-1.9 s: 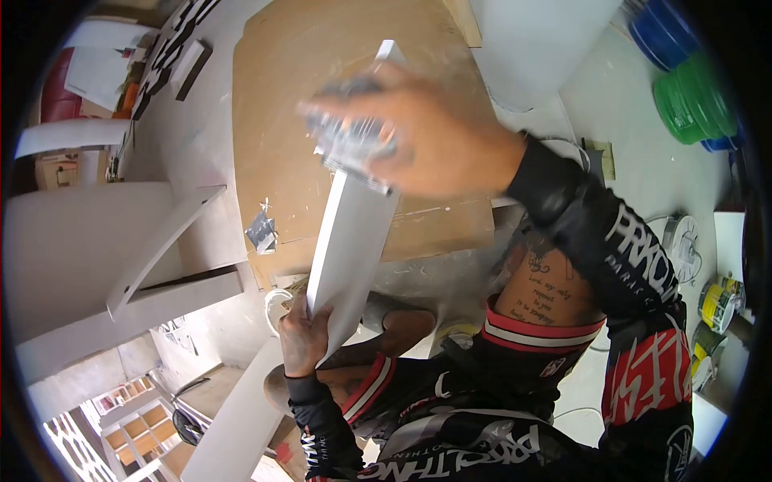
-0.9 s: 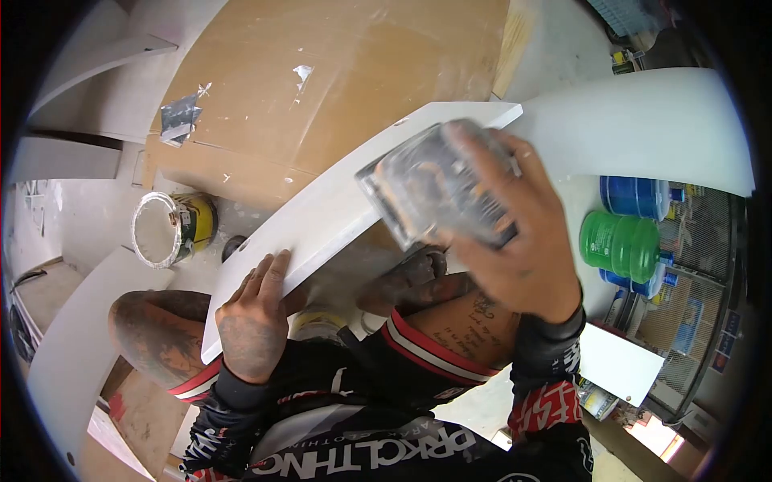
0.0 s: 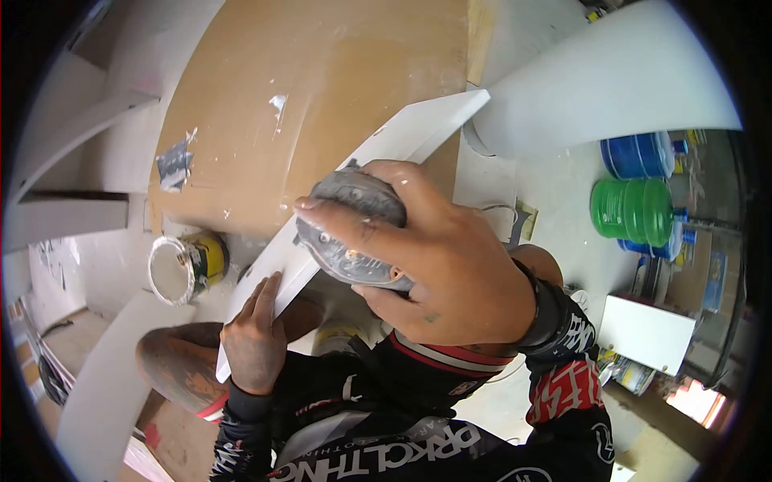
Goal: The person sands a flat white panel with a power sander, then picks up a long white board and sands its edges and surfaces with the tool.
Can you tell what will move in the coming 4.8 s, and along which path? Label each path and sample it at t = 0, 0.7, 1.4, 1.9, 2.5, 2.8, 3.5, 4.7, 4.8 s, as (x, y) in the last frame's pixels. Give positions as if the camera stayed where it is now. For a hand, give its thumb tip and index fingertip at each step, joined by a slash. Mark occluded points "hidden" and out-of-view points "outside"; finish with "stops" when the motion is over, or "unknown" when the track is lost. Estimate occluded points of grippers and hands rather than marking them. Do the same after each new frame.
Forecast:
white cabinet door panel with two hinge holes: (338, 199) (335, 171) (323, 151) (302, 175) (298, 183) (312, 165) (315, 182) (308, 184) (309, 177)
grey and orange power sander: (352, 229) (466, 74) (453, 54) (404, 99) (426, 102) (482, 87) (312, 178) (354, 138) (346, 143)
left hand: (269, 316)/(274, 276) (250, 284)/(244, 256) (232, 267)/(228, 243) (228, 264)/(224, 241) (237, 271)/(229, 248) (239, 270)/(228, 252) (251, 278)/(242, 259) (245, 276)/(235, 249) (245, 275)/(236, 250)
right hand: (382, 273)/(320, 201) (477, 88)/(490, 21) (457, 70)/(469, 5) (395, 141)/(398, 53) (437, 104)/(425, 25) (495, 100)/(493, 16) (333, 227)/(283, 146) (358, 184)/(345, 90) (363, 202)/(325, 115)

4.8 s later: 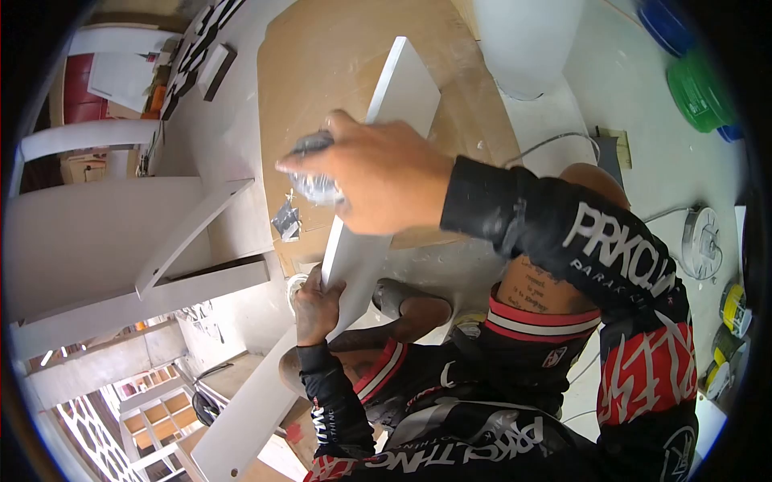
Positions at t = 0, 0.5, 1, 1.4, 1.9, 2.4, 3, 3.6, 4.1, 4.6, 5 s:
white cabinet door panel with two hinge holes: (368, 193) (376, 185) (376, 182) (355, 184) (351, 181) (350, 175) (410, 181) (416, 180) (418, 177) (416, 190) (411, 194)
grey and orange power sander: (316, 171) (412, 18) (445, 30) (436, 72) (399, 85) (432, 73) (459, 76) (427, 171) (436, 63) (435, 141) (436, 274)
left hand: (341, 282)/(331, 266) (342, 262)/(327, 239) (355, 115)/(348, 106) (317, 203)/(314, 196) (309, 189)/(309, 178) (341, 155)/(330, 146) (464, 163)/(447, 141) (409, 301)/(410, 297) (425, 286)/(432, 283) (423, 284)/(432, 280) (412, 293)/(427, 283)
right hand: (351, 200)/(295, 163) (414, 3)/outside (468, 1)/outside (449, 32)/outside (417, 55)/outside (463, 54)/outside (480, 71)/(463, 10) (442, 191)/(416, 153) (440, 79)/(432, 63) (442, 147)/(435, 102) (448, 294)/(432, 258)

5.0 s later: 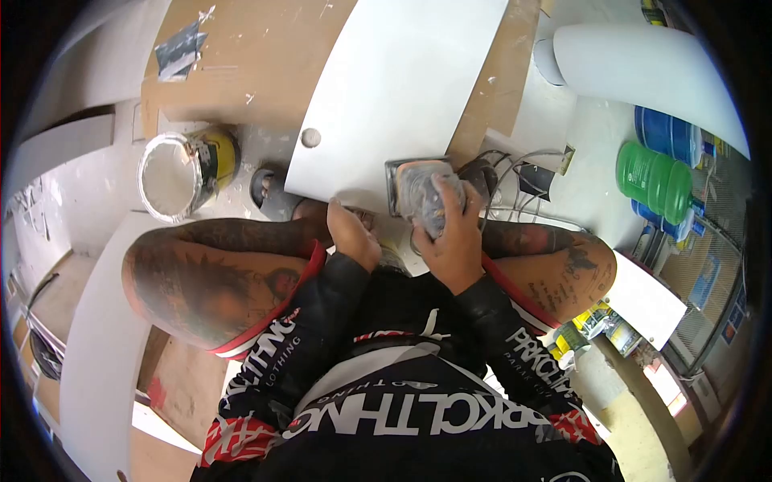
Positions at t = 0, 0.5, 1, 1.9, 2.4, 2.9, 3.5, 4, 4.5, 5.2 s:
white cabinet door panel with two hinge holes: (392, 78) (388, 95) (385, 103) (387, 101) (386, 99) (388, 96) (393, 85) (403, 82) (408, 63) (391, 77)
grey and orange power sander: (425, 193) (455, 85) (423, 181) (422, 203) (413, 212) (462, 121) (411, 209) (349, 141) (334, 88) (395, 171)
left hand: (336, 198)/(356, 190) (325, 192)/(347, 182) (319, 192)/(345, 184) (321, 184)/(345, 181) (325, 183)/(350, 182) (329, 184)/(349, 181) (325, 181)/(346, 179) (331, 194)/(341, 184) (316, 193)/(338, 181) (320, 191)/(340, 186)
right hand: (424, 221)/(439, 174) (458, 93)/(490, 49) (434, 202)/(439, 155) (445, 232)/(416, 205) (436, 240)/(406, 214) (476, 136)/(476, 87) (419, 234)/(387, 212) (359, 162)/(332, 115) (341, 106)/(324, 52) (408, 194)/(391, 145)

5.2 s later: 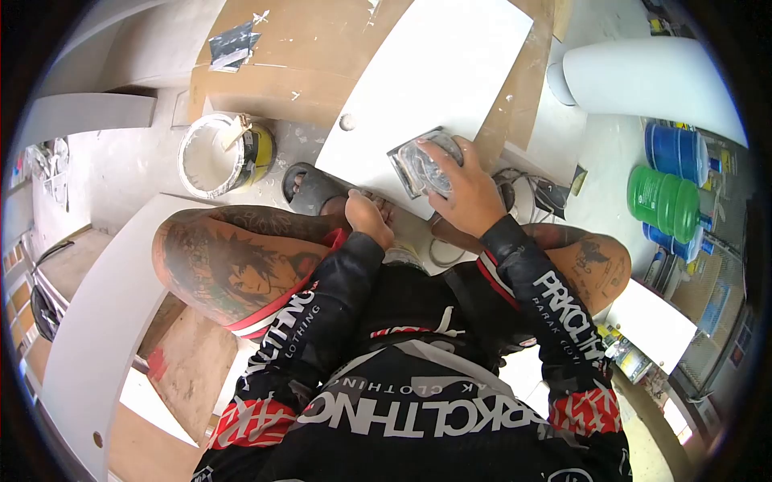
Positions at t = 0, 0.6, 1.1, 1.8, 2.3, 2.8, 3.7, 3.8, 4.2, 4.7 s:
grey and orange power sander: (425, 164) (437, 41) (467, 123) (518, 41) (520, 35) (507, 6) outside outside (412, 13) (390, 19)
left hand: (352, 187)/(369, 188) (380, 180)/(388, 185) (380, 181)/(383, 187) (369, 180)/(379, 186) (375, 178)/(377, 192) (380, 174)/(381, 191) stops
right hand: (435, 187)/(423, 139) (442, 49)/(448, 6) (470, 150)/(470, 100) (525, 47)/(542, 15) (523, 40)/(541, 13) (513, 8)/outside outside outside (414, 29)/outside (394, 34)/outside

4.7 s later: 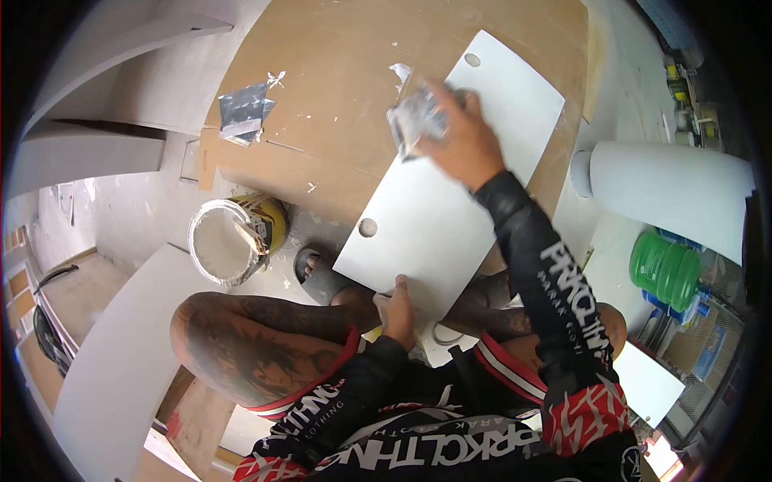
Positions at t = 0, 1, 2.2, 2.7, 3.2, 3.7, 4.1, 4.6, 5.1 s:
white cabinet door panel with two hinge holes: (444, 187) (450, 186) (443, 200) (439, 206) (440, 209) (469, 214) (480, 203) (457, 207) (468, 203)
grey and orange power sander: (422, 120) (357, 221) (475, 204) (508, 262) (519, 340) (382, 435) (433, 392) (617, 142) (626, 114)
left hand: (399, 275)/(391, 288) (400, 276)/(392, 287) (398, 267)/(392, 271) (384, 269)/(364, 253) (376, 277)/(354, 259) (375, 284)/(364, 276) (380, 284)/(365, 279) (375, 283)/(357, 270) (376, 286)/(359, 274)
right hand: (425, 140)/(427, 83) (379, 239)/(344, 192) (478, 212)/(505, 161) (514, 280)/(554, 230) (535, 368)/(596, 326) (427, 442)/(390, 441) (462, 399)/(454, 372) (636, 158)/(645, 79) (648, 125)/(655, 62)

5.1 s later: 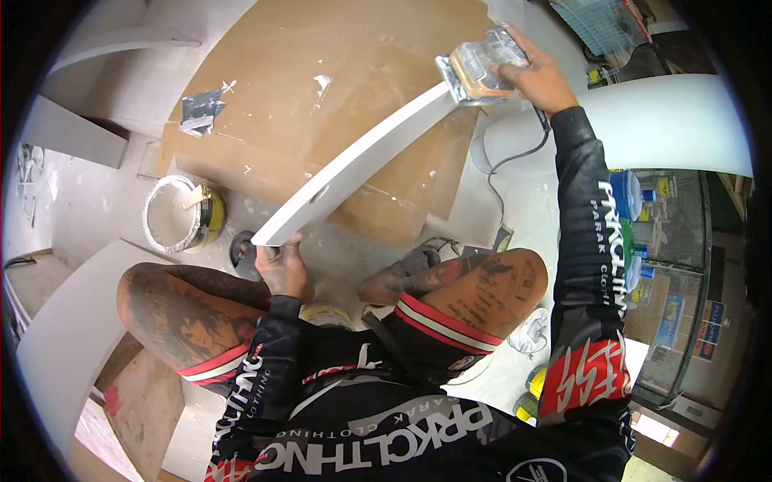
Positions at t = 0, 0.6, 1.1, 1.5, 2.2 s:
grey and orange power sander: (480, 69) (473, 77) (461, 81) (346, 152) (281, 215)
left hand: (295, 232)/(281, 223) (298, 232)/(287, 232) (301, 234)/(290, 230) (300, 235)/(291, 232) (303, 238)/(295, 234)
right hand: (497, 69)/(502, 27) (490, 74)/(492, 27) (476, 80)/(477, 31) (376, 162)/(354, 81) (315, 229)/(258, 154)

